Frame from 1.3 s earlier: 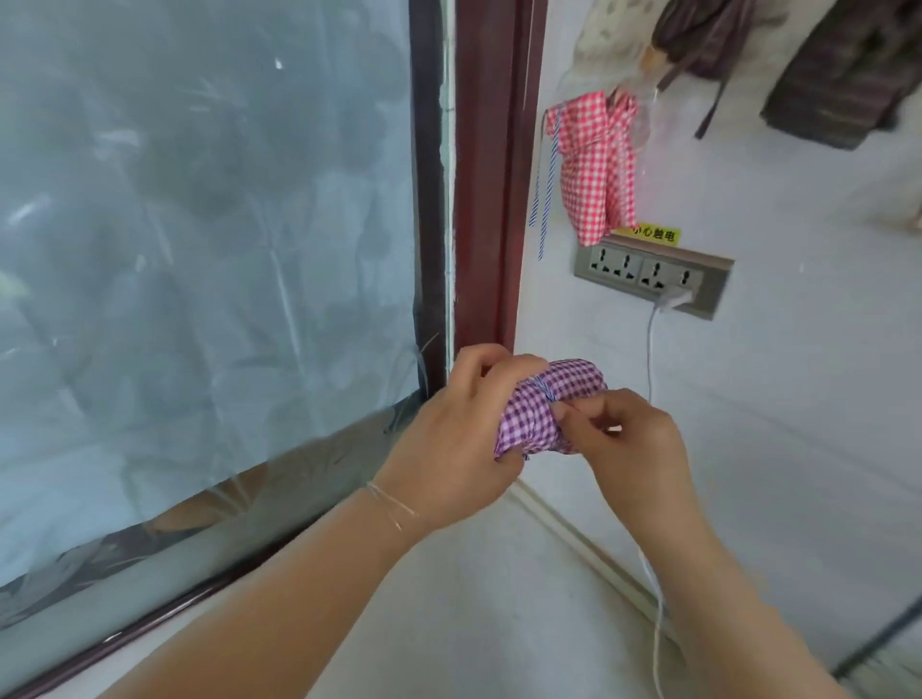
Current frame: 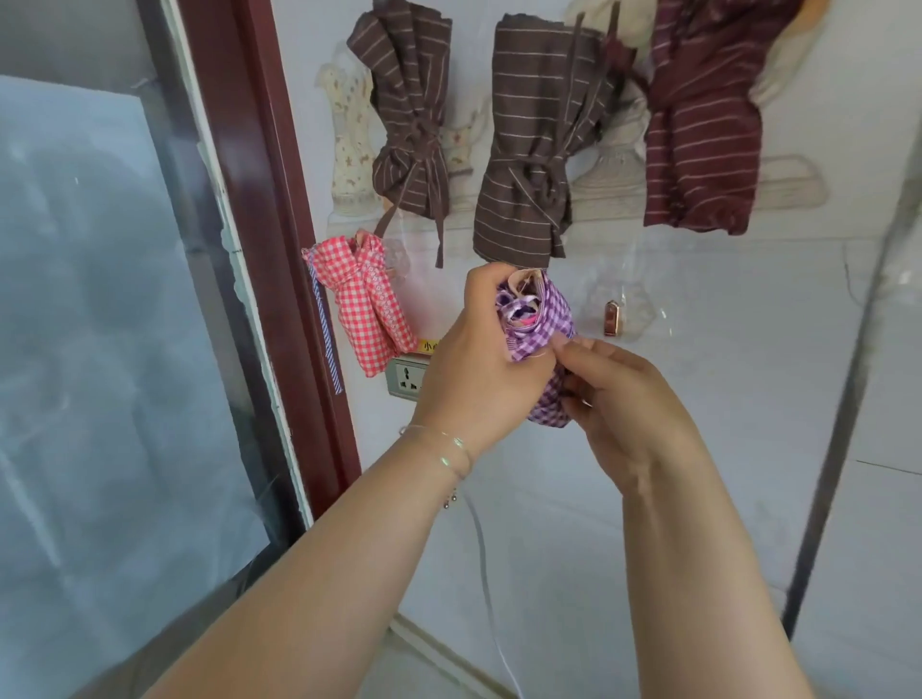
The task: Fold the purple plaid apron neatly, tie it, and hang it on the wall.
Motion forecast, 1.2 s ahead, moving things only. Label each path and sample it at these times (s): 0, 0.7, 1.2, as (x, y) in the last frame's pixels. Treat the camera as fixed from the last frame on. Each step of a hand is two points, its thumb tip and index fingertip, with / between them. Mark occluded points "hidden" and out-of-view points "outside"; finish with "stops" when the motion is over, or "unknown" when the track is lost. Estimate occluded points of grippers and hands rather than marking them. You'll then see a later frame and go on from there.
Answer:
purple plaid apron: (536, 343) (576, 338) (582, 319)
left hand: (556, 336)/(525, 276) (600, 272)/(547, 263) (611, 286)/(539, 246)
right hand: (549, 341)/(541, 352) (607, 291)/(604, 304) (624, 291)/(607, 302)

